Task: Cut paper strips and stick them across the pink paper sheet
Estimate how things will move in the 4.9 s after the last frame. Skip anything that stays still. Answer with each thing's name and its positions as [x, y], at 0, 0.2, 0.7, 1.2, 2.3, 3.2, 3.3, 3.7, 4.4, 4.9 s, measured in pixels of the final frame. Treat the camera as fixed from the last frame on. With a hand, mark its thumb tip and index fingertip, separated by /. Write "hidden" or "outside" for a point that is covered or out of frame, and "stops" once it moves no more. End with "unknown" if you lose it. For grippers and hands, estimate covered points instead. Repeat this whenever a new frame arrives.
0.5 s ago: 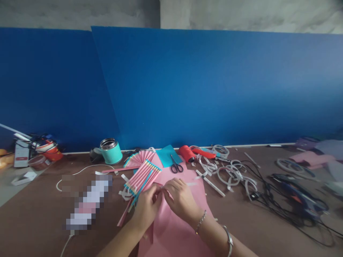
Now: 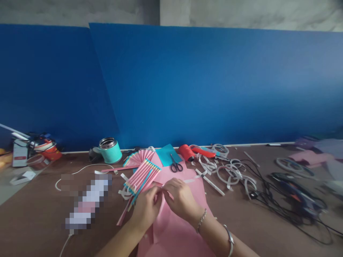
right hand: [167, 190]/[164, 194] [167, 191]/[164, 194] [168, 191]/[163, 193] [167, 191]/[161, 192] [169, 192]/[164, 193] [167, 190]/[160, 184] [165, 189]/[161, 185] [166, 189]/[166, 194] [166, 189]/[167, 194] [165, 188]/[163, 191]

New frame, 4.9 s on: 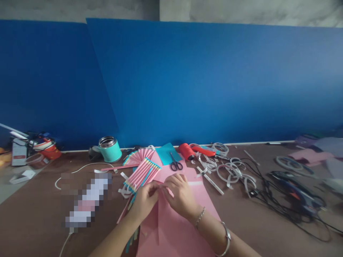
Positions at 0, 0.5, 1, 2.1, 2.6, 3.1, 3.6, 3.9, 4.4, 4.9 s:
white tape backing strip: [190, 183] [189, 182] [189, 182] [239, 165] hidden hidden hidden hidden hidden hidden
blue paper strip: hidden hidden hidden hidden [136, 210] [140, 206] [156, 200] [163, 188] [165, 188] [167, 190]
left hand: [161, 189]/[164, 192] [161, 190]/[162, 195] [161, 191]/[162, 196] [152, 191]/[147, 197] [141, 203]/[132, 206] [143, 203]/[143, 204] [153, 202]/[157, 201] [151, 190]/[152, 191] [151, 190]/[153, 185] [152, 189]/[152, 185]
right hand: [165, 187]/[163, 189] [166, 188]/[163, 192] [167, 189]/[163, 192] [247, 166]/[246, 164] [213, 162]/[212, 156] [183, 174]/[178, 170] [172, 190]/[170, 193] [181, 186]/[178, 188] [182, 185]/[178, 186] [185, 188]/[180, 183]

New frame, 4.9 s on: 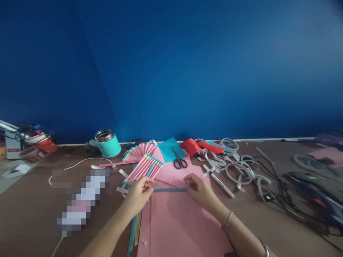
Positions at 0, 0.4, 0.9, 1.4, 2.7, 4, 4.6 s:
left hand: [153, 189]/[153, 184] [151, 190]/[154, 185] [150, 191]/[154, 186] [151, 190]/[154, 187] [150, 191]/[155, 187] [149, 191]/[153, 184] [171, 216]/[172, 193]

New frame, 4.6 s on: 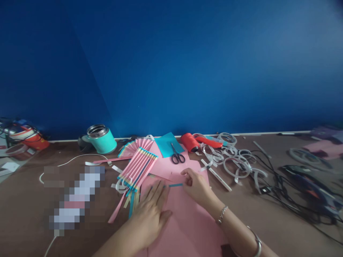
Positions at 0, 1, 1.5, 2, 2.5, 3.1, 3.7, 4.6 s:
blue paper strip: [169, 186] [171, 186] [168, 186] [168, 186] [168, 186] [168, 186] [168, 186] [161, 186]
blue paper strip: hidden hidden hidden hidden hidden [139, 170] [178, 186] [188, 183]
left hand: [168, 211]/[169, 188] [167, 211]/[170, 190] [168, 206]/[164, 180] [121, 195]/[120, 204] [120, 196]/[123, 201] [132, 184]/[134, 186] [163, 194]/[167, 191] [174, 206]/[184, 202]
right hand: [189, 185]/[182, 177] [200, 168]/[201, 164] [192, 212]/[186, 213] [188, 206]/[181, 206] [187, 206]/[181, 204] [186, 192]/[179, 188] [186, 184]/[184, 190] [195, 182]/[198, 186]

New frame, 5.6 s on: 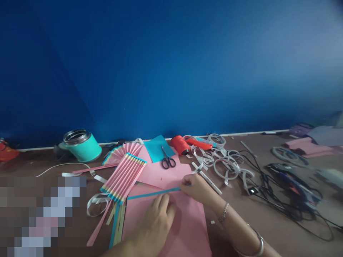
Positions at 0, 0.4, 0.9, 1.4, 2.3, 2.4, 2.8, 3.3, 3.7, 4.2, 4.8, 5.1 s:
pink paper sheet: [174, 226] [174, 226] [174, 226] [174, 226] [174, 226] [174, 226] [174, 226] [174, 226] [172, 225] [169, 222] [167, 222] [164, 216]
blue paper strip: [150, 194] [150, 194] [150, 194] [150, 194] [150, 194] [150, 194] [150, 194] [150, 194] [142, 203] [139, 198] [136, 192] [133, 196]
blue paper strip: [177, 189] [178, 189] [178, 189] [181, 189] [182, 188] [182, 188] [183, 188] [183, 187] [182, 186] [179, 182] [181, 183] [176, 177]
left hand: [162, 215]/[172, 209] [166, 215]/[175, 207] [166, 214]/[175, 207] [164, 215]/[175, 209] [164, 214]/[175, 209] [163, 214]/[175, 210] [164, 215]/[174, 209] [162, 217]/[175, 211] [164, 206]/[172, 206] [159, 186]/[162, 187] [172, 184]/[174, 182] [165, 184]/[168, 183]
right hand: [185, 188]/[187, 192] [185, 188]/[186, 193] [186, 188]/[186, 192] [190, 186]/[193, 191] [191, 186]/[195, 192] [191, 186]/[194, 191] [191, 186]/[199, 189] [192, 186]/[197, 189] [192, 185]/[190, 188] [188, 183]/[187, 187] [188, 177]/[184, 180] [173, 162]/[173, 165]

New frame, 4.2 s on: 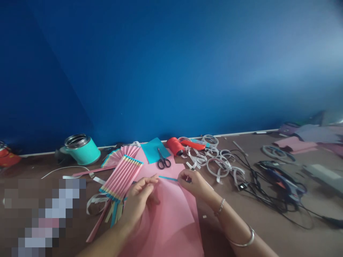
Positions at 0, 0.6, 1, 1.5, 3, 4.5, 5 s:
pink paper sheet: [163, 217] [162, 218] [160, 213] [160, 211] [163, 215] [161, 210] [162, 211]
blue paper strip: [173, 180] [176, 181] [171, 176] [175, 168] [179, 168] [173, 161] [173, 162]
black-handled scissors: [163, 160] [163, 160] [163, 160] [170, 147] [181, 168] [180, 181] [180, 182]
left hand: [153, 184]/[157, 185] [167, 182]/[169, 181] [160, 183]/[163, 182] [158, 178]/[162, 179] [165, 179]/[166, 183] [162, 174]/[159, 180] [162, 174]/[159, 179]
right hand: [182, 181]/[181, 185] [181, 176]/[178, 179] [168, 162]/[168, 165] [175, 155]/[172, 148] [172, 173]/[178, 165] [178, 190]/[184, 191] [178, 191]/[184, 191]

